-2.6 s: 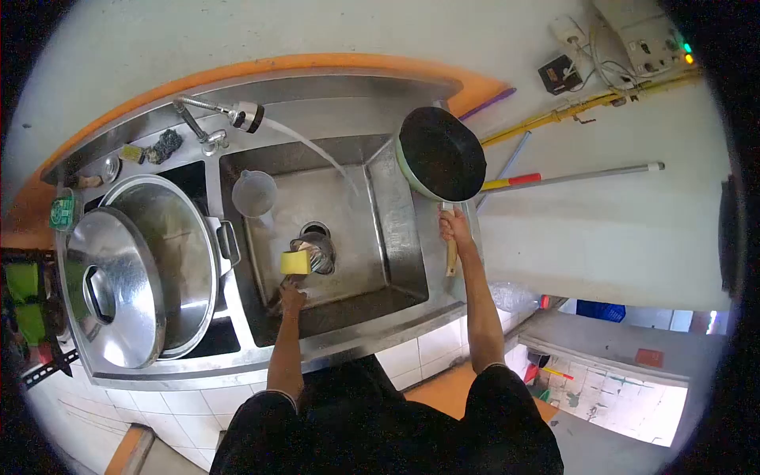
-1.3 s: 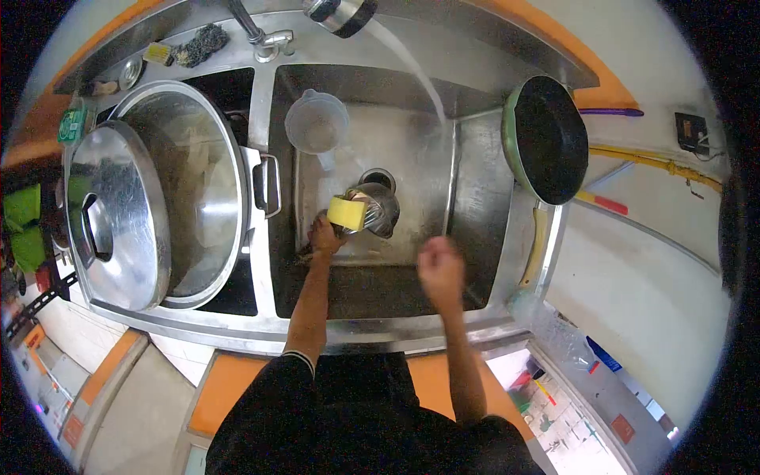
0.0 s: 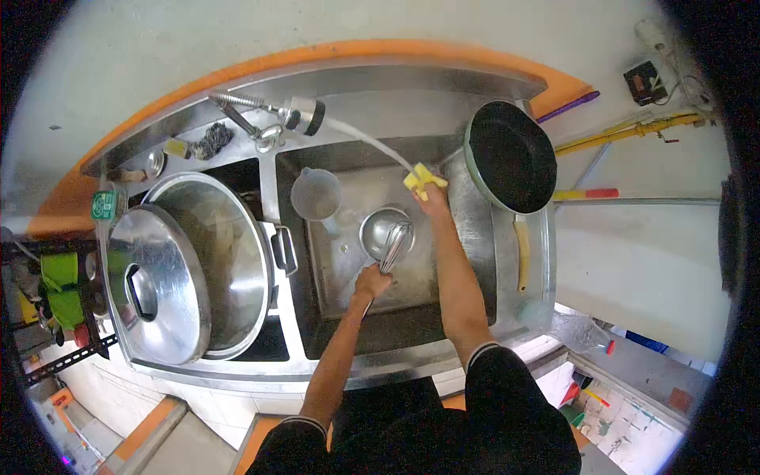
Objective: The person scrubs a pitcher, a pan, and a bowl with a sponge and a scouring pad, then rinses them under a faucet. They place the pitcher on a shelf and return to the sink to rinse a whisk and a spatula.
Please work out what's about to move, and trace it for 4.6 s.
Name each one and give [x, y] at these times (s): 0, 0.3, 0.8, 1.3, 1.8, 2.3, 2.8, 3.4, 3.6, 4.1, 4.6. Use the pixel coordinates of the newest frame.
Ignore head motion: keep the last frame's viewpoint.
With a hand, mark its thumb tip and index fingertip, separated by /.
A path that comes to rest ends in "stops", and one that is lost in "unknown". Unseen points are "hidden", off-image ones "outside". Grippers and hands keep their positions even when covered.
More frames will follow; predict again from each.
yellow sponge: [422, 179] [412, 175] [426, 190] [145, 184] [108, 202] stops
metal whisk and pink spatula: [387, 259] [378, 263] [383, 259] [366, 261] [371, 227] [409, 199] [407, 194] [420, 195] [414, 185] [401, 193] [409, 191]
left hand: [388, 275]/[379, 269] [379, 285]/[367, 281] [386, 275]/[379, 274] [368, 278]/[373, 278] [373, 274]/[366, 262] [412, 235]/[391, 218] [398, 173]/[394, 173] [399, 140]/[416, 149] [397, 146]/[415, 153] [386, 161]/[403, 166] [385, 142]/[412, 150]
right hand: [422, 186]/[425, 171] [415, 164]/[413, 164] [415, 183]/[414, 188] [112, 211]/[111, 191] [134, 242]/[132, 230] [394, 214]/[388, 218] [406, 189]/[400, 192] [412, 203]/[413, 194] [404, 198]/[420, 175] [409, 199]/[409, 198] [418, 198]/[423, 204]

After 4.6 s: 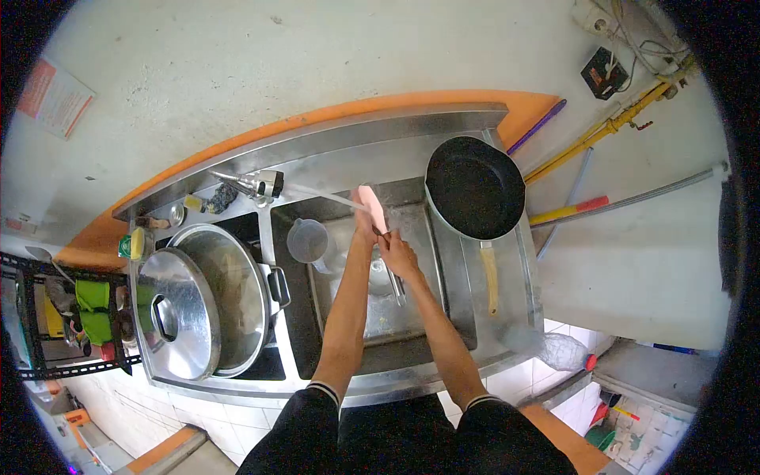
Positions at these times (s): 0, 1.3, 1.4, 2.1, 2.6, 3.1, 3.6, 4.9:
metal whisk and pink spatula: [380, 232] [378, 197] [379, 215] [480, 203] [477, 190] [472, 195] stops
small steel bowl: [380, 275] [380, 275] [380, 275] [381, 266] [374, 242] [394, 218] [373, 246] [380, 238]
left hand: [356, 192]/[382, 196] [391, 255]/[387, 257] [394, 285]/[395, 283] [376, 283]/[370, 289] [370, 261]/[373, 266] [386, 212]/[380, 198] [379, 265]/[385, 245] [368, 254]/[370, 257]
right hand: [382, 237]/[391, 242] [361, 215]/[362, 208] [368, 236]/[369, 232] [471, 228]/[474, 222] [475, 210]/[485, 198] [461, 211]/[492, 191] [384, 229]/[380, 233] [366, 237]/[386, 224]

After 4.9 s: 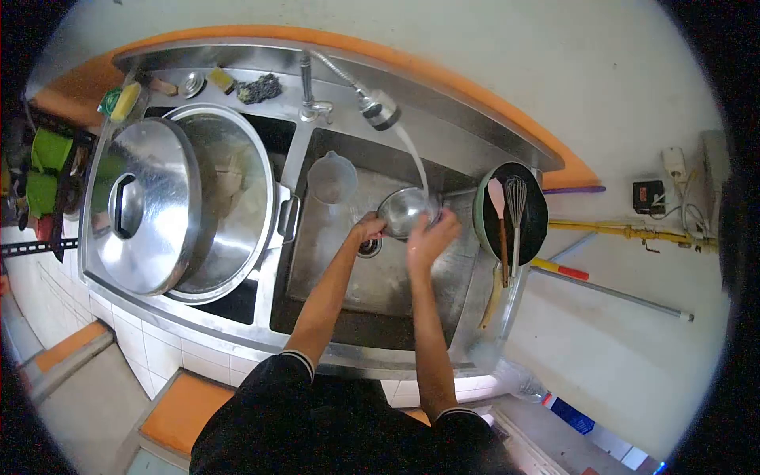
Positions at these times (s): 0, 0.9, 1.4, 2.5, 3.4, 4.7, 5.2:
small steel bowl: [407, 213] [372, 281] [327, 256] [420, 202] [339, 245] [318, 271] [327, 199]
clear plastic pitcher: [332, 179] [420, 199] [407, 208] [445, 280] [431, 194] [414, 285] [421, 360]
left hand: [390, 222]/[388, 225] [364, 282]/[348, 273] [334, 257]/[307, 254] [414, 196]/[427, 180] [323, 236]/[312, 215] [333, 251]/[323, 230] [339, 162]/[338, 154]
right hand: [422, 213]/[444, 210] [442, 211]/[449, 209] [451, 220]/[446, 225] [463, 322]/[459, 312] [438, 214]/[459, 207] [346, 287]/[352, 250] [373, 339]/[409, 304]

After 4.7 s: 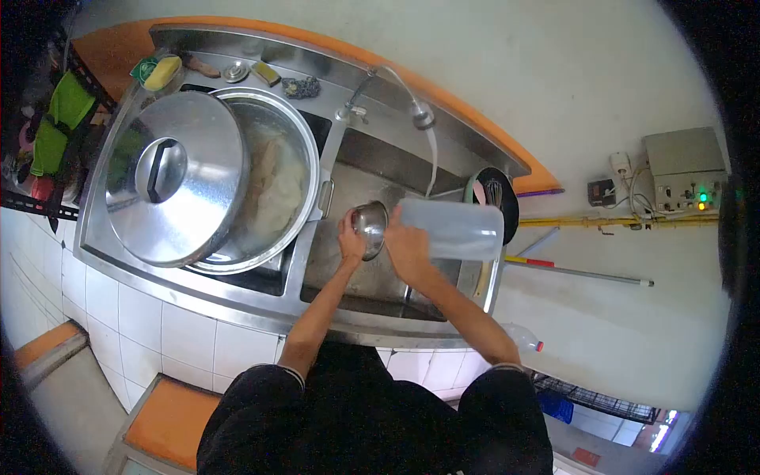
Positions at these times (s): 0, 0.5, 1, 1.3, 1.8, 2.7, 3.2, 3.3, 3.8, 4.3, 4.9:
small steel bowl: [369, 230] [370, 180] [376, 153] [390, 137] [389, 146] [382, 258] [347, 280] [338, 295] [167, 375] [104, 429] [22, 284]
clear plastic pitcher: [451, 230] [451, 298] [437, 298] [428, 299] [473, 299] [531, 254] [449, 220] [441, 233] [326, 373] [66, 333] [48, 258]
left hand: [360, 228]/[353, 209] [368, 156]/[367, 150] [365, 129]/[366, 128] [372, 114]/[372, 113] [372, 125]/[374, 120] [356, 254]/[382, 233] [315, 290]/[307, 270] [309, 302]/[302, 282] [179, 375]/[177, 366] [123, 425]/[118, 418] [34, 298]/[36, 296]
right hand: [397, 239]/[402, 210] [408, 290]/[435, 259] [400, 294]/[426, 264] [391, 293]/[417, 263] [429, 301]/[453, 261] [484, 236]/[493, 205] [464, 265]/[473, 251] [449, 266]/[450, 261] [371, 372]/[375, 345] [68, 337]/[59, 309] [50, 263]/[50, 242]

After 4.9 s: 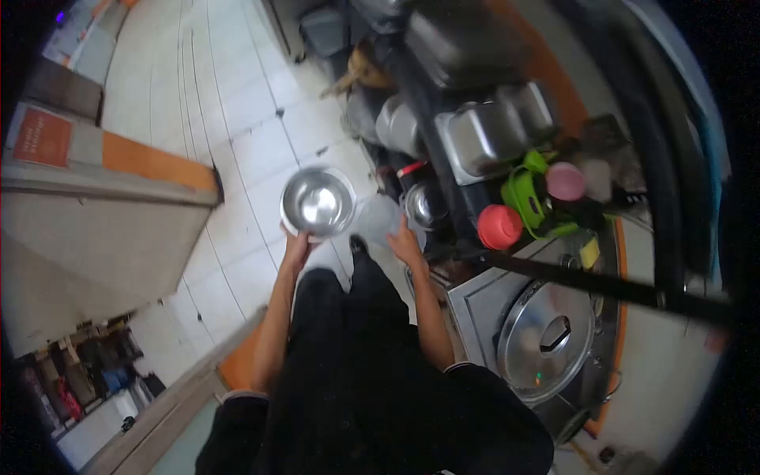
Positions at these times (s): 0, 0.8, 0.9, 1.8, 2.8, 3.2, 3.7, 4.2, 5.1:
small steel bowl: [318, 202] [335, 123] [333, 123] [368, 151] [481, 180] [494, 187] [437, 153] hidden hidden
clear plastic pitcher: [382, 222] [341, 175] [337, 170] [335, 178] [341, 204] [344, 201] [344, 183] [283, 107] outside
left hand: [311, 228]/[301, 215] [336, 145]/[327, 145] [335, 142]/[327, 147] [336, 191]/[335, 188] [333, 218]/[332, 214] [338, 218]/[336, 214] [337, 205]/[336, 197] [291, 119]/[292, 121] unknown
right hand: [388, 236]/[403, 214] [350, 166]/[353, 163] [347, 161]/[349, 161] [389, 168]/[385, 176] [487, 196]/[484, 191] [496, 207]/[488, 204] [394, 188]/[402, 179] [292, 129]/[302, 124] outside

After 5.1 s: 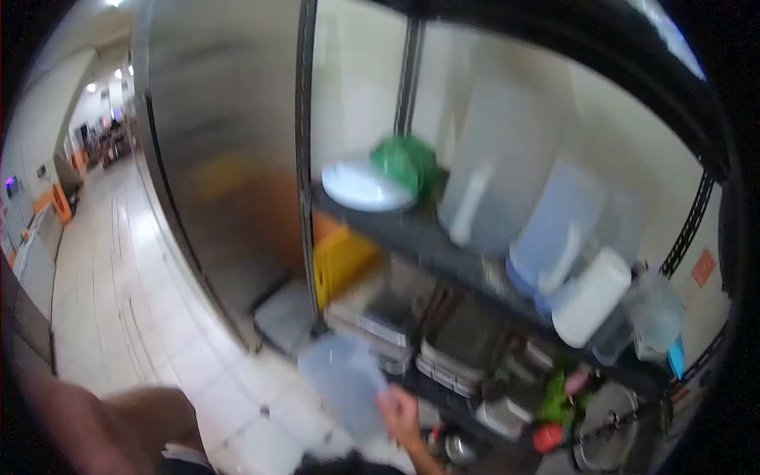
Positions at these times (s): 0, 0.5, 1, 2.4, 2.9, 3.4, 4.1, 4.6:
clear plastic pitcher: [344, 384] [345, 320] [331, 102] [489, 122] [490, 130] [478, 121] hidden hidden
right hand: [380, 396]/[381, 401] [385, 352]/[383, 357] [341, 70]/[356, 97] [455, 146]/[457, 146] [467, 161]/[463, 155] [453, 138]/[450, 137] [340, 386]/[352, 378] outside

